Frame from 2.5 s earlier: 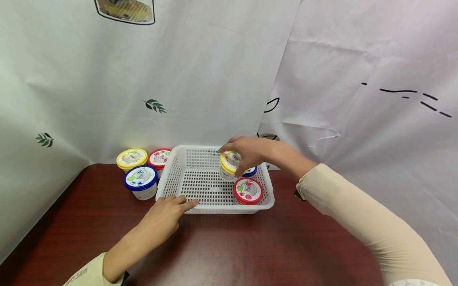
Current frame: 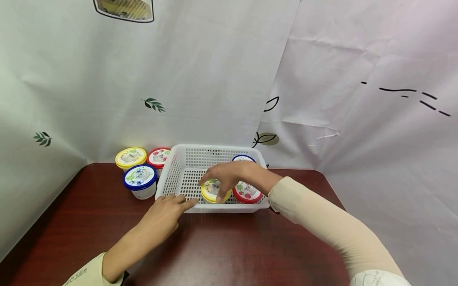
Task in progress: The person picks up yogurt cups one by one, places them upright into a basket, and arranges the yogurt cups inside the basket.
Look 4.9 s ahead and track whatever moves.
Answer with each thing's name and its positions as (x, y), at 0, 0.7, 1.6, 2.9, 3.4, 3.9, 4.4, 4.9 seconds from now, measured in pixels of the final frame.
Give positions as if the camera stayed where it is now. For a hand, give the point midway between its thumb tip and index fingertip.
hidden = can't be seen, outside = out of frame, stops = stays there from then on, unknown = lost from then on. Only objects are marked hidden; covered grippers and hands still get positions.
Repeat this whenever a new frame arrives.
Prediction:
left hand: (182, 210) (182, 210) (183, 198) (146, 174) (146, 181) (144, 186) stops
right hand: (204, 195) (205, 196) (211, 185) (251, 209) (255, 211) stops

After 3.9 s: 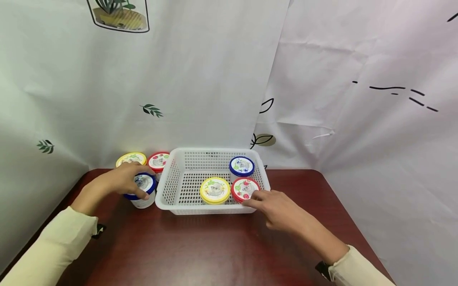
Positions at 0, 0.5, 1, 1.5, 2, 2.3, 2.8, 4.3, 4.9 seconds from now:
yogurt cup with blue lid: (142, 189) (142, 190) (141, 192) (136, 186) (136, 180) (138, 174) (151, 174) (186, 187) (186, 190)
left hand: (144, 189) (143, 191) (145, 192) (139, 183) (140, 177) (142, 171) (157, 174) (191, 189) (191, 192)

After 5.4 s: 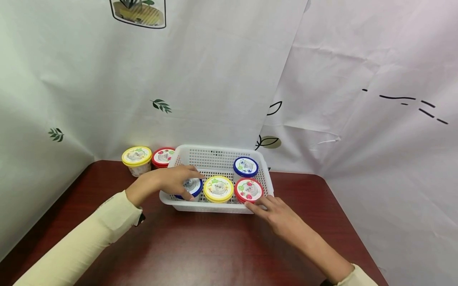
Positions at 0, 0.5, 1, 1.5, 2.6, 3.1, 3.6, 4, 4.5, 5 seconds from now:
left hand: (195, 192) (197, 192) (195, 182) (191, 174) (171, 160) (159, 158) (148, 158) (144, 158) (141, 159) (138, 161)

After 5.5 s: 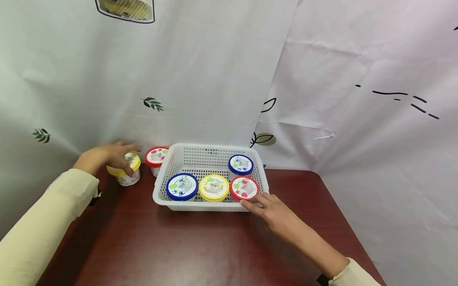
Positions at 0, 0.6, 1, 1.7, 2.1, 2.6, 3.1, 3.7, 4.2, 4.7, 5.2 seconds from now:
yogurt cup with yellow lid: (126, 169) (123, 172) (120, 170) (131, 163) (141, 156) (154, 154) (166, 153) (175, 154) (183, 154) (188, 153) (196, 154)
left hand: (129, 164) (128, 169) (126, 167) (136, 162) (145, 156) (158, 154) (170, 154) (180, 156) (189, 155) (194, 152) (200, 150)

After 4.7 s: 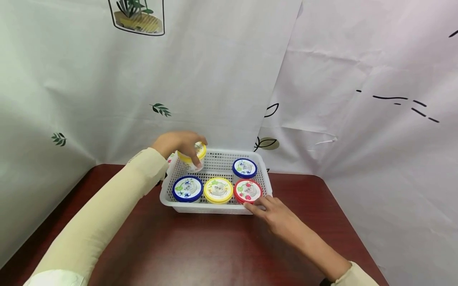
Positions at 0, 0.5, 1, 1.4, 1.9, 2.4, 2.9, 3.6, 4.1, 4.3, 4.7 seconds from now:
yogurt cup with yellow lid: (194, 156) (201, 157) (207, 163) (211, 164) (215, 166) stops
left hand: (200, 155) (205, 153) (211, 162) (215, 163) (217, 167) (221, 168) (222, 169) (213, 161) (201, 156) (195, 154) (188, 152)

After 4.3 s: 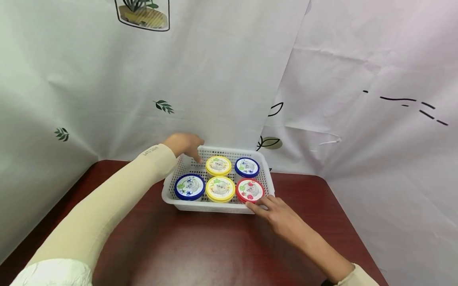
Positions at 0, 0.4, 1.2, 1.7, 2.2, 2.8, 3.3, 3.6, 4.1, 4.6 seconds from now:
yogurt cup with red lid: (165, 158) (165, 158) (165, 158) (165, 164) (163, 166) (162, 167) (162, 168) (161, 165) (158, 162) (156, 157)

